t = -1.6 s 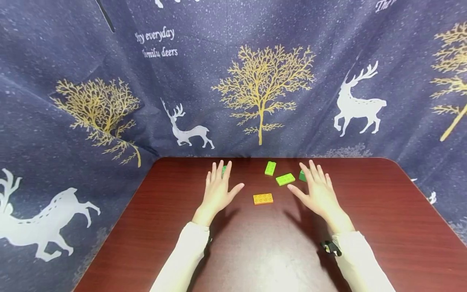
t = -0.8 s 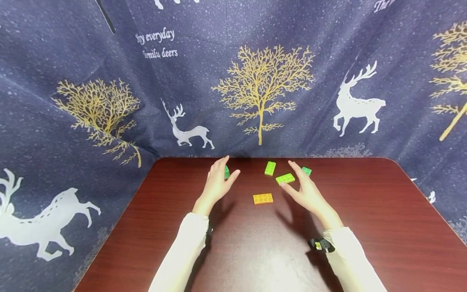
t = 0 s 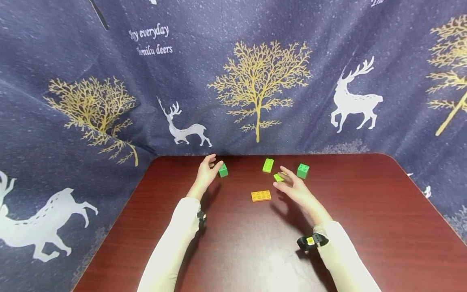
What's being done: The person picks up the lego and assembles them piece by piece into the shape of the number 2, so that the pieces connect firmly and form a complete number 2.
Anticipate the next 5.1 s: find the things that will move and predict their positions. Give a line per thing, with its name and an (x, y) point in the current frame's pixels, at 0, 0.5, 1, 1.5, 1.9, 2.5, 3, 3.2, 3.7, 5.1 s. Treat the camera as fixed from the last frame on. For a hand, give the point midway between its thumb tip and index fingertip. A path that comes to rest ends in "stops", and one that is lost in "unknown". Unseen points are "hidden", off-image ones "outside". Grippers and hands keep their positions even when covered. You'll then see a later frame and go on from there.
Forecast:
green square lego brick: (223, 170) (223, 170) (223, 170) (223, 170) (223, 171) (224, 170) (224, 171) (224, 171) (226, 172) (246, 180)
left hand: (217, 159) (212, 161) (214, 164) (220, 166) (221, 169) (222, 169) (222, 170) (222, 170) (224, 171) (245, 179)
right hand: (277, 176) (272, 184) (269, 192) (268, 195) (267, 196) (267, 196) (266, 196) (265, 195) (267, 196) (270, 197)

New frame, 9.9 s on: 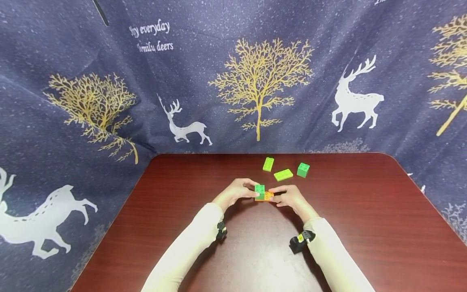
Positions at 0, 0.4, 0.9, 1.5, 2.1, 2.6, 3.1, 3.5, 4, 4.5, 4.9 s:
right hand: (270, 196) (269, 196) (269, 196) (269, 196) (272, 194) (278, 181) (286, 172) (286, 172) (282, 174) (280, 177) (279, 178)

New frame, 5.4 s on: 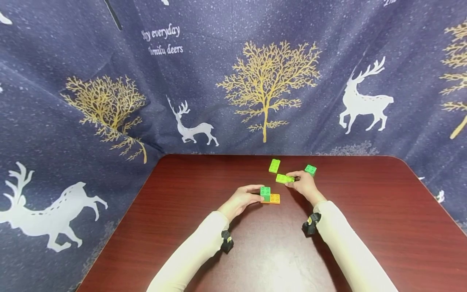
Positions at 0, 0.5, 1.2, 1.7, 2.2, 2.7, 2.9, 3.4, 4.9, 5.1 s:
lime flat lego plate: (285, 178) (283, 178) (281, 177) (277, 179) (275, 184) (274, 186) (274, 188) (271, 189) stops
right hand: (286, 180) (285, 179) (282, 178) (279, 180) (277, 184) (276, 188) (275, 189) (272, 191) stops

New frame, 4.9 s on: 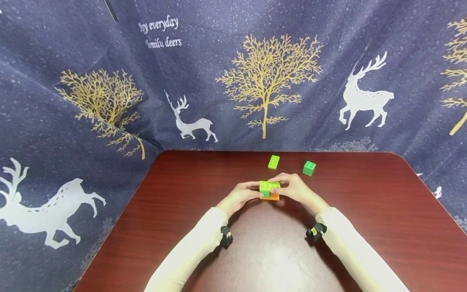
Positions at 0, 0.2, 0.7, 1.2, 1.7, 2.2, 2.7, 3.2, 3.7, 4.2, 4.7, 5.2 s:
right hand: (270, 187) (270, 187) (269, 188) (267, 189) (267, 189) (267, 189) (267, 189) (267, 189) (267, 188) (272, 184) (285, 170) (301, 160)

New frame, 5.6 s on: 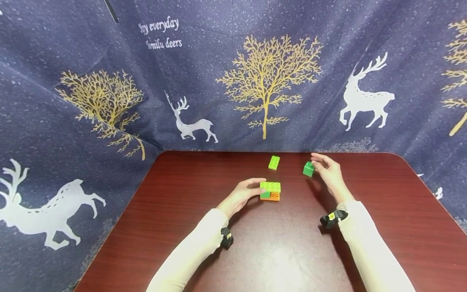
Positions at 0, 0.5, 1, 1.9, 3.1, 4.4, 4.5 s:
green square lego brick: (309, 169) (309, 169) (310, 169) (310, 169) (298, 165) (281, 175) (281, 177)
right hand: (313, 157) (313, 160) (311, 167) (312, 168) (301, 163) (283, 174) (283, 175)

